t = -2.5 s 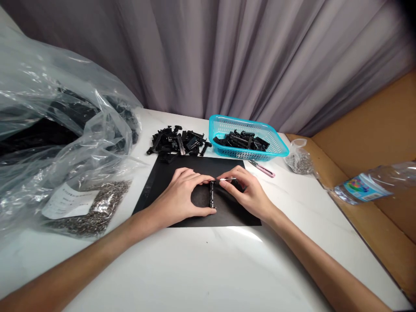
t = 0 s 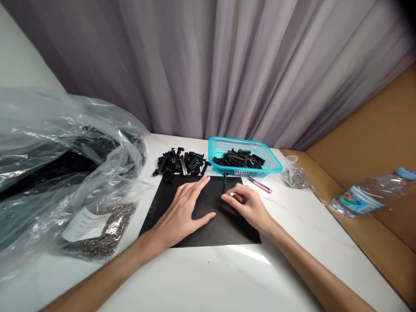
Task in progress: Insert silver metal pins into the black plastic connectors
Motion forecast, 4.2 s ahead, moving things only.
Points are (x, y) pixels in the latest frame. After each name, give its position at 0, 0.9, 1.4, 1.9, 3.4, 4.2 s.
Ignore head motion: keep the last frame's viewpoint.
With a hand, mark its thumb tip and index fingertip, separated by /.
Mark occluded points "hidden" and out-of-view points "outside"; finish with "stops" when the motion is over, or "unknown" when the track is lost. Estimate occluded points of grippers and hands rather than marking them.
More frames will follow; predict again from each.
black plastic connector: (205, 168) (205, 168) (205, 168) (203, 176) (192, 181) (195, 195)
thin metal pick with white tip: (234, 195) (225, 192) hidden hidden (219, 221) (224, 201)
left hand: (212, 211)/(211, 178) (192, 187)/(190, 173) (193, 187)/(192, 173) (194, 191)/(195, 174) (197, 184)/(201, 179) (206, 196)/(199, 197)
right hand: (223, 196)/(225, 200) (221, 197)/(220, 191) (202, 196)/(204, 182) (201, 191)/(199, 186) (208, 211)/(205, 216) (213, 203)/(212, 202)

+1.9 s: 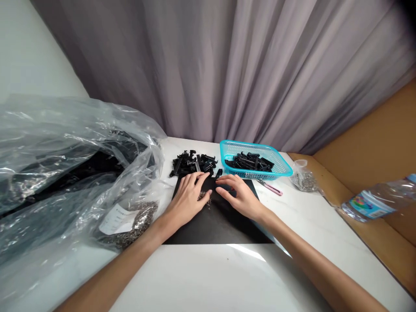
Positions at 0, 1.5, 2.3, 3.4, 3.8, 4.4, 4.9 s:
black plastic connector: (218, 175) (209, 180) (213, 193) (225, 195) stops
thin metal pick with white tip: hidden (234, 218) (240, 199) (236, 212) (235, 212) (245, 224) (246, 221)
left hand: (209, 189)/(210, 174) (214, 183)/(216, 178) (223, 194)/(216, 195) (222, 205)/(231, 183) (222, 206)/(233, 184) (222, 203)/(231, 181) (222, 201)/(231, 180)
right hand: (217, 189)/(214, 185) (225, 209)/(221, 213) (230, 201)/(228, 201) (238, 208)/(228, 200) (238, 209)/(226, 200) (239, 206)/(228, 204) (236, 203)/(231, 205)

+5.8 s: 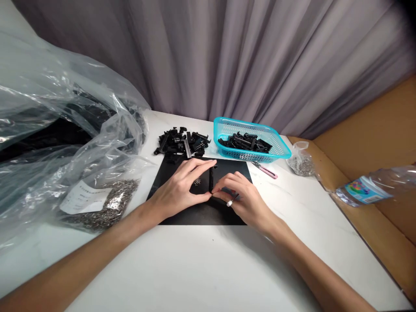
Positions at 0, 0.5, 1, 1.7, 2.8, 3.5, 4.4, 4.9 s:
black plastic connector: (211, 179) (212, 181) (212, 185) (209, 181) (209, 180) (208, 180) (206, 172) (207, 172)
thin metal pick with white tip: (232, 201) (232, 192) (232, 197) (231, 185) (220, 185) (219, 187) (239, 178) (239, 177)
left hand: (208, 188)/(219, 163) (210, 189)/(219, 165) (212, 191)/(220, 171) (214, 195)/(212, 168) (214, 192)/(209, 172) (212, 192)/(210, 172) (212, 181)/(207, 166) (213, 183)/(206, 166)
right hand: (219, 191)/(214, 197) (214, 194)/(217, 190) (212, 197)/(219, 199) (230, 187)/(233, 201) (224, 178)/(223, 184) (222, 183)/(220, 188) (238, 180)/(230, 174) (237, 177)/(232, 177)

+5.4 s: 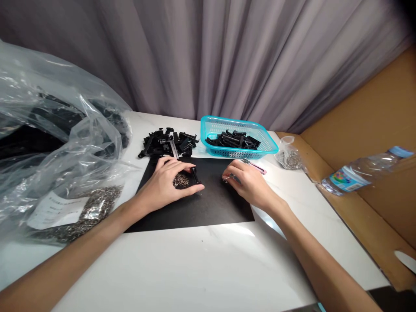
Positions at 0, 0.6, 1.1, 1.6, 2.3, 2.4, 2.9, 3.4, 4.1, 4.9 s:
black plastic connector: (195, 176) (196, 178) (196, 178) (197, 179) (205, 191) stops
thin metal pick with white tip: (230, 176) (235, 175) (236, 181) (234, 179) (225, 185) (226, 183) stops
left hand: (203, 187)/(196, 169) (203, 190)/(197, 170) (204, 190)/(198, 170) (204, 191)/(198, 171) (210, 207)/(212, 177) (212, 209)/(213, 178) stops
right hand: (226, 177)/(224, 179) (234, 177)/(230, 177) (234, 185)/(225, 182) (229, 183)/(228, 185) (223, 186)/(218, 187) (224, 184)/(216, 183) (222, 201)/(217, 198) (221, 185)/(215, 187) (227, 181)/(220, 183) (221, 182)/(219, 185)

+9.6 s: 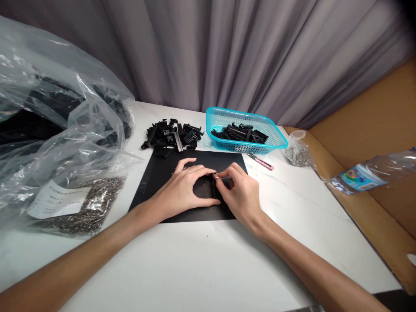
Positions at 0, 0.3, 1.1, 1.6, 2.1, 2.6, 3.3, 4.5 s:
thin metal pick with white tip: (222, 178) (222, 178) (223, 179) (229, 174) (222, 181) (222, 179) (218, 187) (239, 178)
right hand: (220, 177)/(219, 180) (220, 176)/(218, 179) (219, 176)/(217, 176) (230, 176)/(227, 163) (225, 176)/(214, 160) (224, 177)/(217, 166) (223, 181)/(218, 163) (241, 155)/(231, 181)

